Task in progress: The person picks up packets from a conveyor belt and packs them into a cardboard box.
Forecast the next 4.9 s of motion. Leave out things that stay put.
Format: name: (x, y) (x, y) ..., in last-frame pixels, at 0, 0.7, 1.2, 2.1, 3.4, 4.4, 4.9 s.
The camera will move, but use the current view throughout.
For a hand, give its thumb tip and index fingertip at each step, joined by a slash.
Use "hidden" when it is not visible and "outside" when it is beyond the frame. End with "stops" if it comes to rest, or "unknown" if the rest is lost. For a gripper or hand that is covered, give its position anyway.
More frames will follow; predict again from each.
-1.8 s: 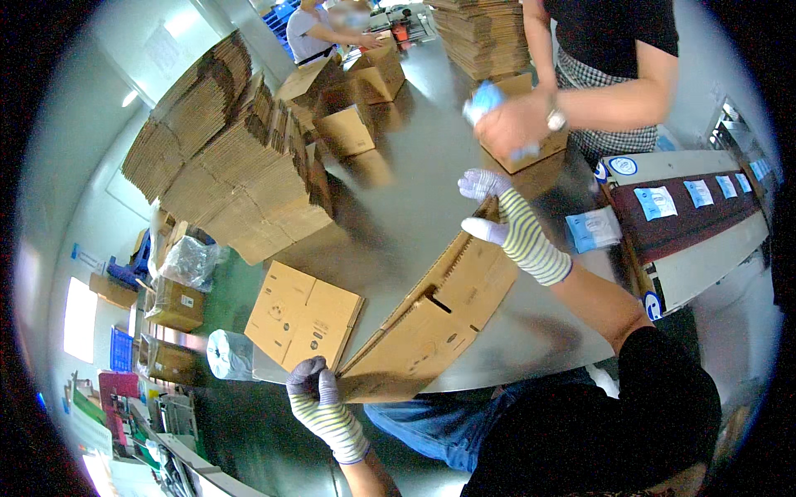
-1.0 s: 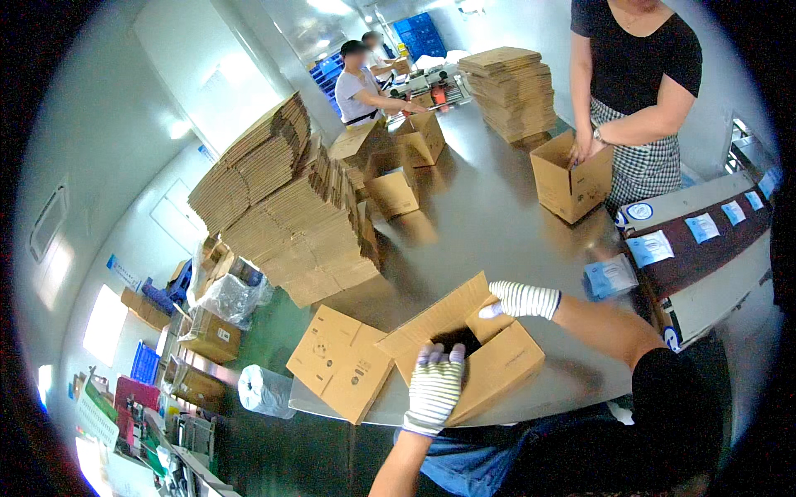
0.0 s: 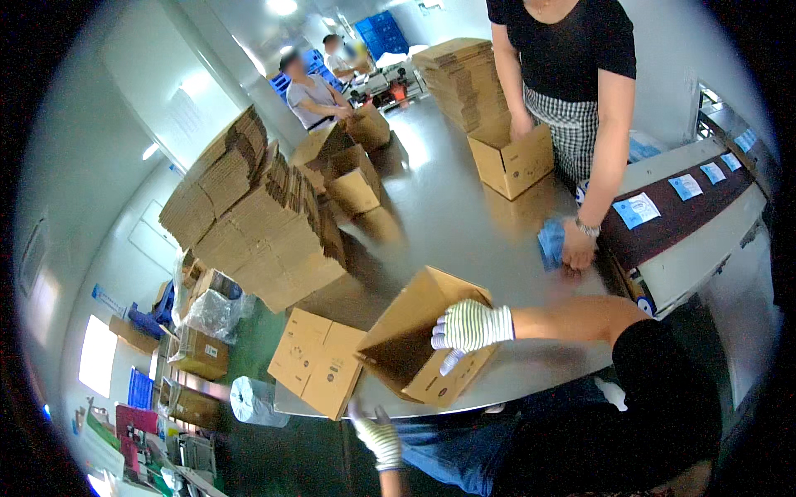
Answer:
brown cardboard box: (425, 338) (403, 337) (397, 340) (401, 339) (388, 340) (392, 332) (397, 326)
left hand: (388, 405)/(367, 394) (430, 384)/(413, 387) (430, 378)/(408, 386) (441, 372)/(422, 383) (428, 373)/(405, 381) (421, 357)/(405, 373) (426, 356)/(406, 373)
right hand: (450, 372)/(443, 337) (409, 308)/(403, 307) (403, 312)/(398, 309) (415, 303)/(409, 306) (397, 311)/(392, 309) (452, 343)/(446, 334) (464, 348)/(456, 338)

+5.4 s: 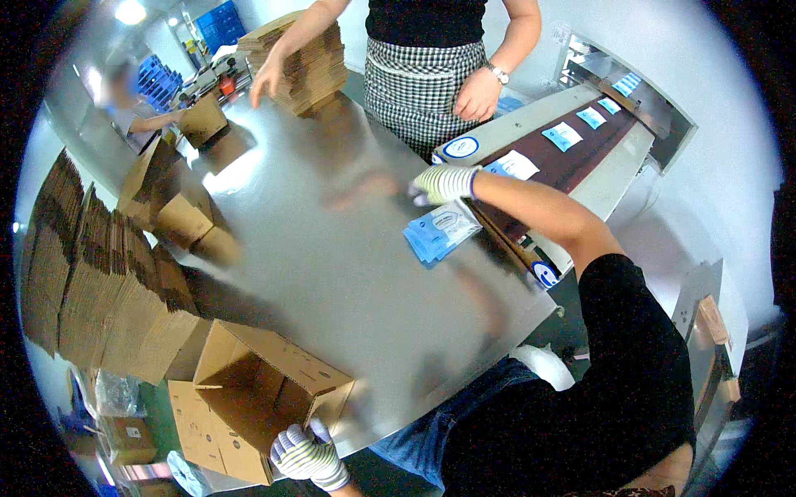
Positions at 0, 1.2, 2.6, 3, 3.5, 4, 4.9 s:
brown cardboard box: (271, 391) (268, 387) (279, 391) (286, 385) (296, 382) (297, 380) (268, 414)
bunch of blue and white packets: (442, 231) (424, 320) (343, 406) stops
bunch of blue and white packets: hidden (450, 229) (450, 229) (450, 229) (465, 227) (489, 292) (288, 399)
left hand: (312, 416)/(299, 433) (323, 415)/(308, 426) (357, 413)/(343, 423) (354, 412)/(344, 425) (362, 409)/(352, 419) (380, 406)/(363, 419) (404, 437)/(393, 442)
right hand: (423, 208)/(417, 198) (434, 315)/(415, 319) (398, 370)/(385, 349) (405, 342)/(398, 324) (470, 224)/(452, 212) (500, 283)/(480, 287) (352, 416)/(295, 401)

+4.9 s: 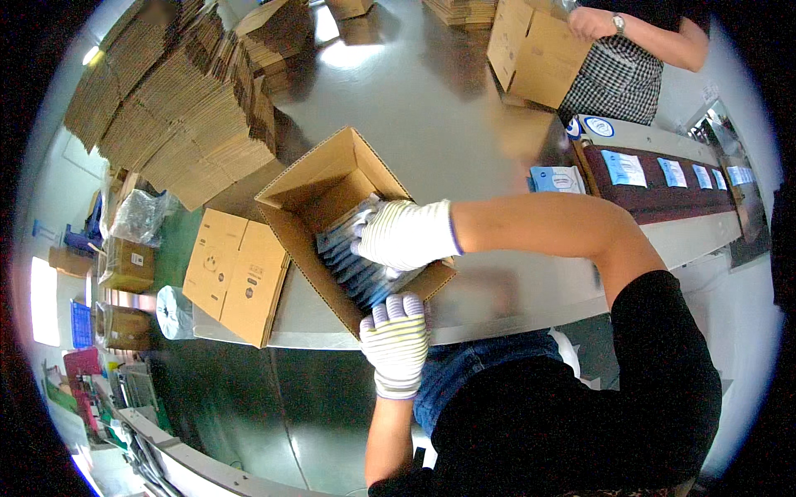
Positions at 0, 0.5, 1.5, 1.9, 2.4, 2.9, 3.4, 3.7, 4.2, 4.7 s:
brown cardboard box: (352, 230) (541, 187) (538, 168) (518, 154) (295, 274) (289, 297) (353, 60) outside stops
brown cardboard box: (236, 276) (236, 276) (236, 276) (236, 276) (236, 276) (236, 276) (236, 276) (244, 268) (247, 241) (233, 249)
bunch of blue and white packets: (351, 242) (381, 238) (381, 238) (381, 238) (381, 238) (381, 238) hidden hidden hidden hidden
bunch of blue and white packets: (556, 181) (556, 181) (556, 181) (544, 223) (372, 223) (375, 222) hidden hidden hidden hidden
left hand: (419, 305)/(410, 304) (417, 299)/(403, 299) (404, 295)/(394, 291) (410, 300)/(399, 294) (429, 306)/(422, 303) (418, 336)/(406, 321) (307, 298)/(283, 282) (302, 287)/(276, 264) (296, 257)/(284, 234) (296, 268)/(298, 254)
right hand: (392, 273)/(357, 245) (466, 274)/(466, 245) (562, 166)/(553, 150) (553, 242)/(560, 219) (416, 253)/(375, 206) (450, 336)/(443, 294) (385, 123)/(373, 94) (403, 231)/(388, 200) (439, 286)/(433, 262) (455, 298)/(449, 274)

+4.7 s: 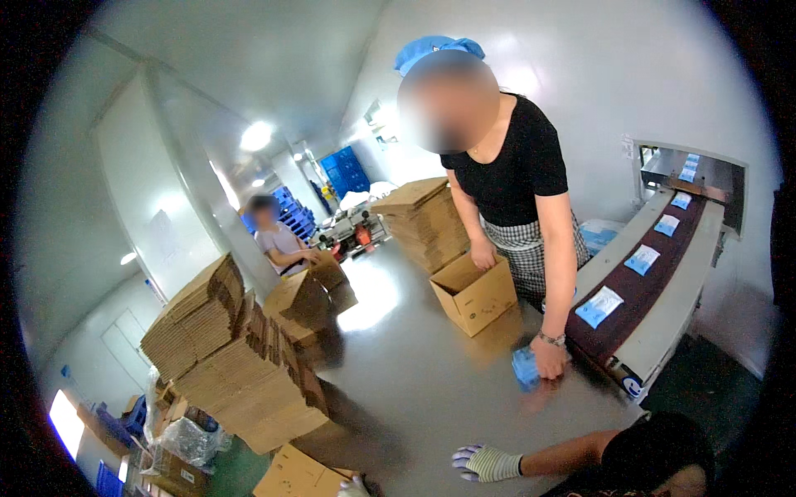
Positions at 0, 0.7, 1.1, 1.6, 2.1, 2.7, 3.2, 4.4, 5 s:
brown cardboard box: (302, 478) (452, 443) (532, 422) (541, 413) (571, 413) (564, 412) (596, 384) (640, 323) (640, 322)
left hand: (354, 487)/(354, 479) outside outside (483, 489)/(480, 481) (563, 452)/(563, 439) (551, 453)/(544, 458) (589, 457)/(575, 448) (656, 389)/(647, 398) (659, 383)/(645, 398)
right hand: (461, 478)/(454, 467) (504, 377)/(504, 358) (541, 341)/(534, 340) (553, 366)/(536, 362) (551, 390)/(537, 361) (579, 335)/(565, 336) (620, 383)/(597, 359) (630, 316)/(624, 319) (631, 315)/(625, 321)

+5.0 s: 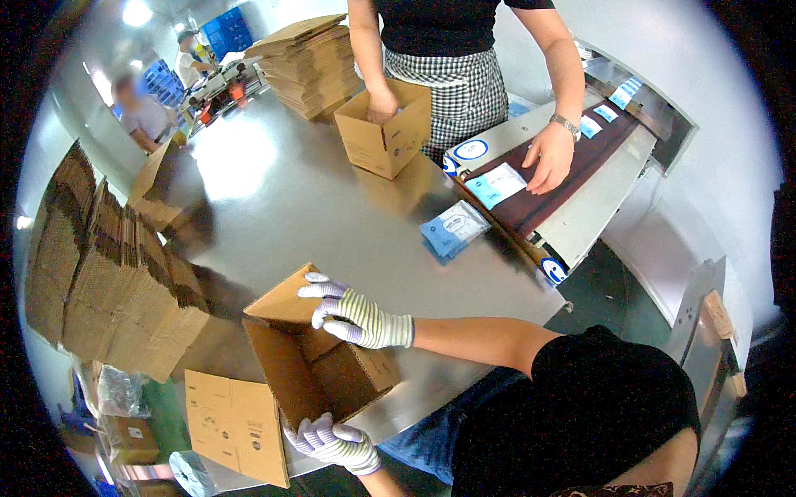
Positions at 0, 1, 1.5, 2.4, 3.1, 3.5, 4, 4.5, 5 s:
bunch of blue and white packets: hidden hidden hidden (453, 229) (453, 229) (453, 229) (455, 226) (453, 300) (312, 392)
left hand: (329, 425)/(327, 421) (330, 424)/(327, 418) (329, 424)/(327, 419) (329, 426)/(327, 422) (343, 410)/(336, 420) (334, 415)/(331, 419) (353, 409)/(333, 413) (356, 405)/(337, 412) (386, 421)/(377, 417)
right hand: (326, 330)/(325, 327) (326, 328)/(323, 325) (328, 326)/(325, 324) (325, 328)/(324, 327) (323, 322)/(306, 296) (414, 221)/(414, 208) (460, 220)/(447, 209) (474, 309)/(456, 275) (341, 392)/(302, 369)

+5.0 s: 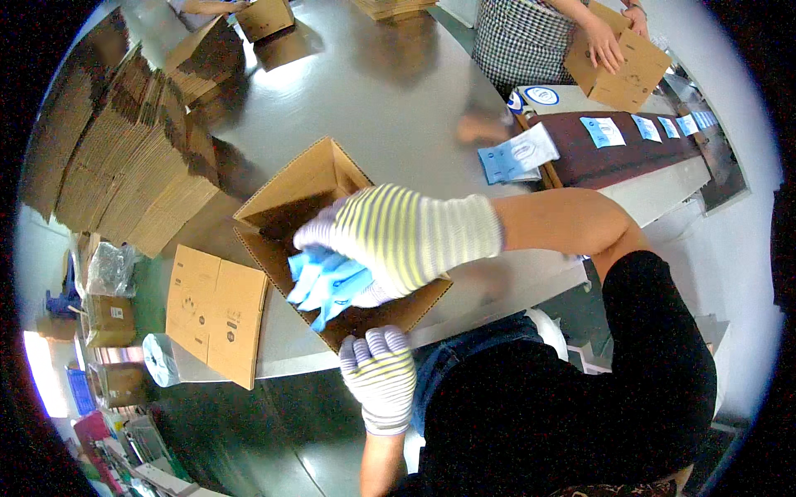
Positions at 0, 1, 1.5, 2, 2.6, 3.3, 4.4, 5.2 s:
brown cardboard box: (330, 236) (333, 262) (329, 260) (330, 260) (334, 251) (348, 258) (338, 263) (338, 252)
bunch of blue and white packets: (333, 281) (373, 291) stops
bunch of blue and white packets: (510, 165) (510, 165) (510, 165) (509, 168) (424, 203) (345, 258) stops
bunch of blue and white packets: hidden hidden hidden hidden hidden hidden (496, 166) (502, 184)
left hand: (390, 340)/(383, 334) (396, 336)/(379, 338) (392, 332)/(375, 336) (394, 330)/(378, 333) (400, 333)/(386, 332) (407, 346)/(400, 339) (396, 341)/(383, 335) (401, 333)/(388, 326)
right hand: (356, 293)/(319, 255) (490, 162)/(485, 139) (517, 135)/(509, 122) (517, 158)/(510, 150) (447, 254)/(420, 204) (384, 203)/(350, 159) (548, 118)/(551, 109) (498, 188)/(497, 178)

